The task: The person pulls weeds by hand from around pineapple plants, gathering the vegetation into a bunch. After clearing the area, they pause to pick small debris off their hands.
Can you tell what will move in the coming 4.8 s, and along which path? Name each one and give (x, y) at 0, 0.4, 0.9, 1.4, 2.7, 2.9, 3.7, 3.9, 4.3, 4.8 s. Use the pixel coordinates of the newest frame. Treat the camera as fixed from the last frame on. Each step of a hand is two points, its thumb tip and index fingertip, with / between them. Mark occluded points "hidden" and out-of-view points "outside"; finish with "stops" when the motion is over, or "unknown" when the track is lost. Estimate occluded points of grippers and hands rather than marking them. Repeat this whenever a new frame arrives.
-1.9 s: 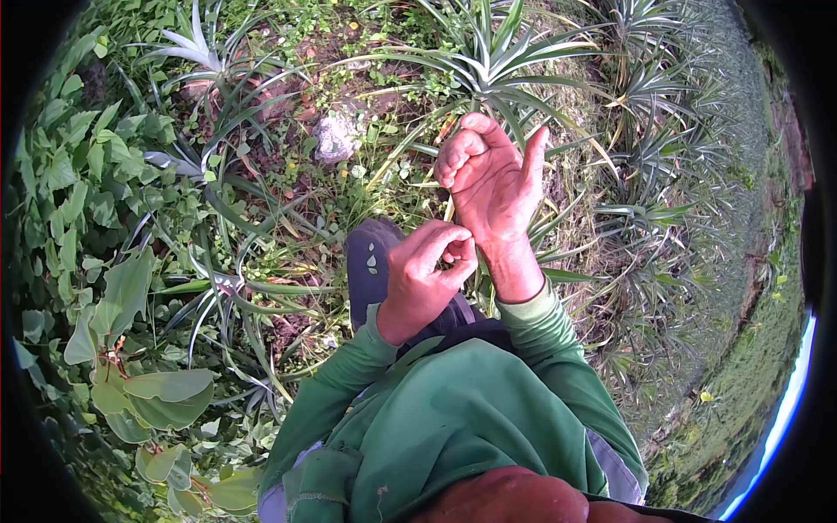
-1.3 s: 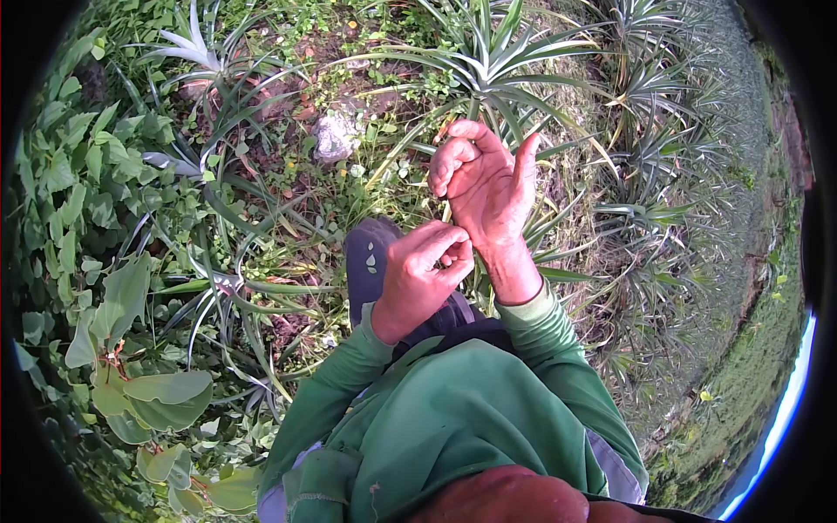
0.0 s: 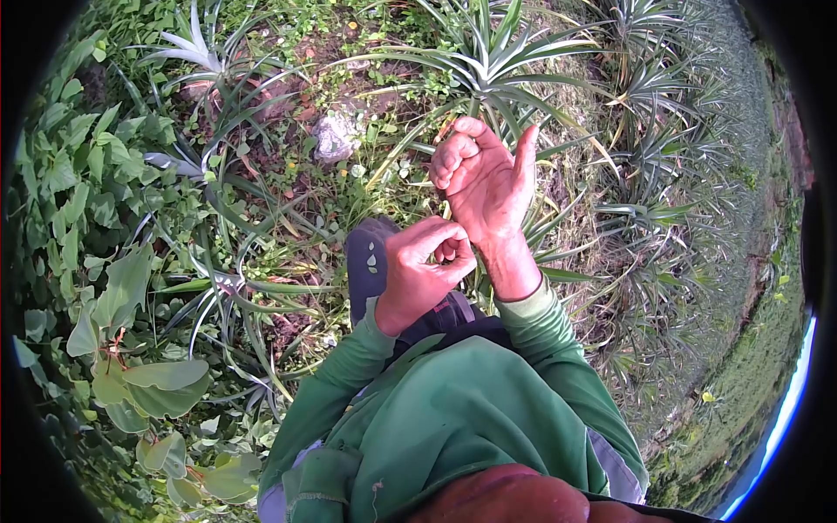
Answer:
left hand: (462, 245)/(462, 236) (460, 242)/(460, 230) (462, 247)/(459, 230) (457, 247)/(451, 237) (449, 247)/(446, 237) (447, 248)/(446, 238) (444, 253)/(440, 244) stops
right hand: (538, 129)/(458, 124) (541, 126)/(470, 119) (537, 126)/(466, 118) (532, 126)/(453, 120) (517, 129)/(429, 128) (517, 130)/(429, 129) (518, 129)/(436, 129) (516, 132)/(431, 130) (509, 135)/(419, 138) (516, 133)/(432, 132)

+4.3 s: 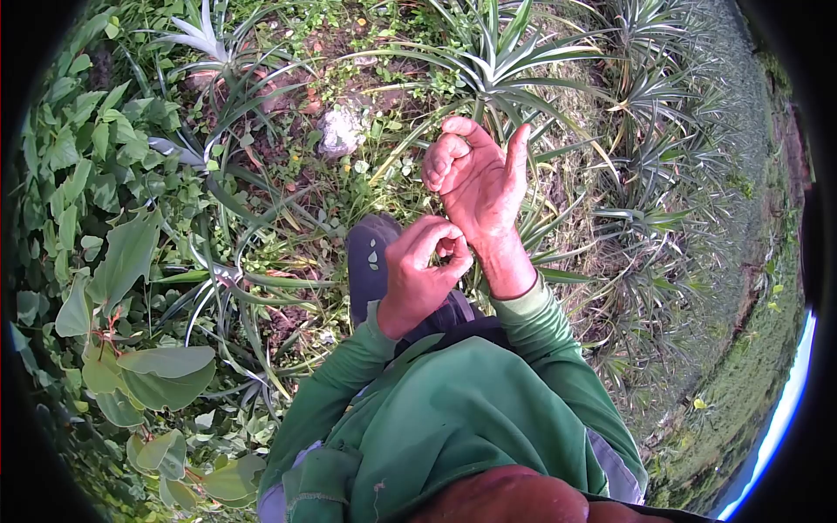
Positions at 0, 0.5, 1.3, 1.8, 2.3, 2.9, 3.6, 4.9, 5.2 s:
left hand: (460, 241)/(457, 232) (459, 242)/(456, 235) (472, 255)/(465, 222) (472, 254)/(469, 223) (475, 250)/(471, 225) (476, 228)/(473, 216) (479, 230)/(478, 220) (462, 234)/(460, 228) (464, 236)/(461, 228)
right hand: (531, 128)/(446, 124) (536, 126)/(459, 119) (540, 121)/(471, 112) (544, 123)/(482, 115) (543, 122)/(486, 116) (549, 121)/(491, 116) (549, 125)/(483, 121) (538, 122)/(468, 122) (536, 123)/(465, 120)

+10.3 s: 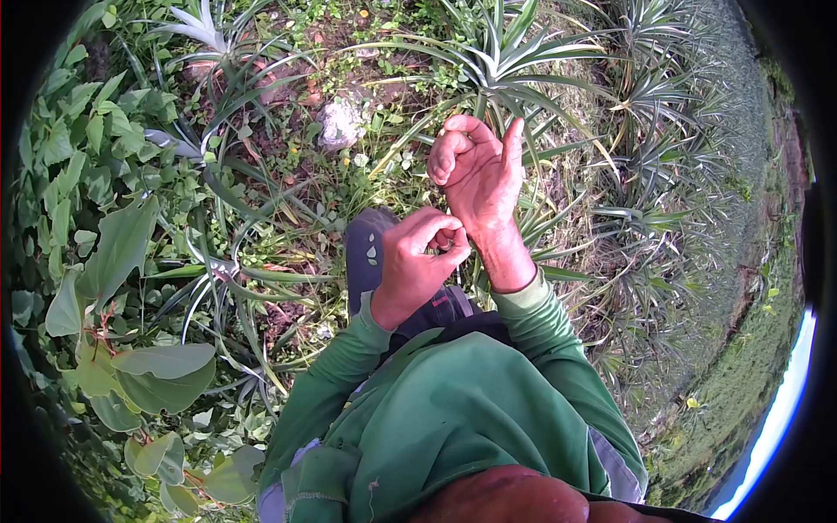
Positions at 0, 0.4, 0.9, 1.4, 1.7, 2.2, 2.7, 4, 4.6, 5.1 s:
right hand: (523, 121)/(450, 123) (515, 123)/(447, 126) (522, 120)/(451, 122) (530, 118)/(472, 124) (550, 130)/(499, 131) (558, 133)/(499, 129) (560, 132)/(497, 134) (555, 138)/(475, 147) (557, 134)/(483, 137) (558, 133)/(484, 135)

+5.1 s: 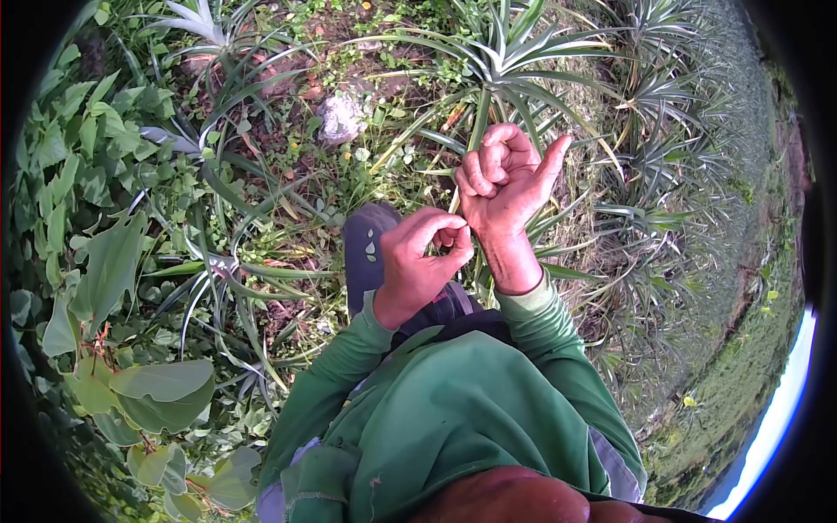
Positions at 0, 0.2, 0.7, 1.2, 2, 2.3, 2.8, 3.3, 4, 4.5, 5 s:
left hand: (465, 232)/(460, 220) (465, 231)/(460, 221) (467, 231)/(461, 224) (463, 232)/(457, 223) (450, 213)/(444, 201) (447, 202)/(441, 189) (445, 195)/(438, 185) (454, 199)/(447, 191) (462, 199)/(455, 189) stops
right hand: (571, 141)/(495, 142) (569, 140)/(494, 142) (568, 143)/(487, 146) (554, 139)/(478, 145) (543, 114)/(473, 118) (535, 104)/(462, 109) (524, 99)/(455, 104) (542, 103)/(474, 105) (547, 106)/(480, 109) (545, 107)/(480, 111) (544, 100)/(480, 99)

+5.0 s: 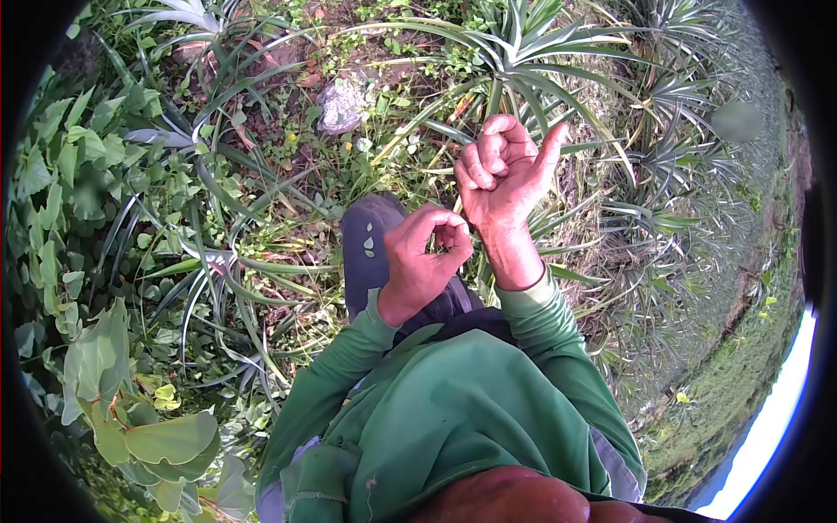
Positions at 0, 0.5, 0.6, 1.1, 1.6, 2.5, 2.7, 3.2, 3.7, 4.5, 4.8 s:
small tuft of green weeds: hidden hidden hidden hidden hidden hidden hidden hidden (431, 12) (410, 47) (399, 38)
left hand: (465, 230)/(457, 224) (461, 206)/(455, 199) (458, 203)/(453, 195) (443, 171)/(437, 164) (399, 102)/(393, 104) (307, 19)/(304, 18) (313, 16)/(309, 14) (323, 30)/(318, 30) (323, 59)/(321, 61) (343, 65)/(342, 67) (342, 65)/(341, 67)
right hand: (571, 131)/(495, 130) (557, 112)/(481, 115) (552, 108)/(477, 111) (531, 75)/(460, 75) (453, 27)/(397, 31) outside outside outside/(376, 4) (427, 23)/(435, 10) (420, 44)/(428, 49) (425, 8)/outside

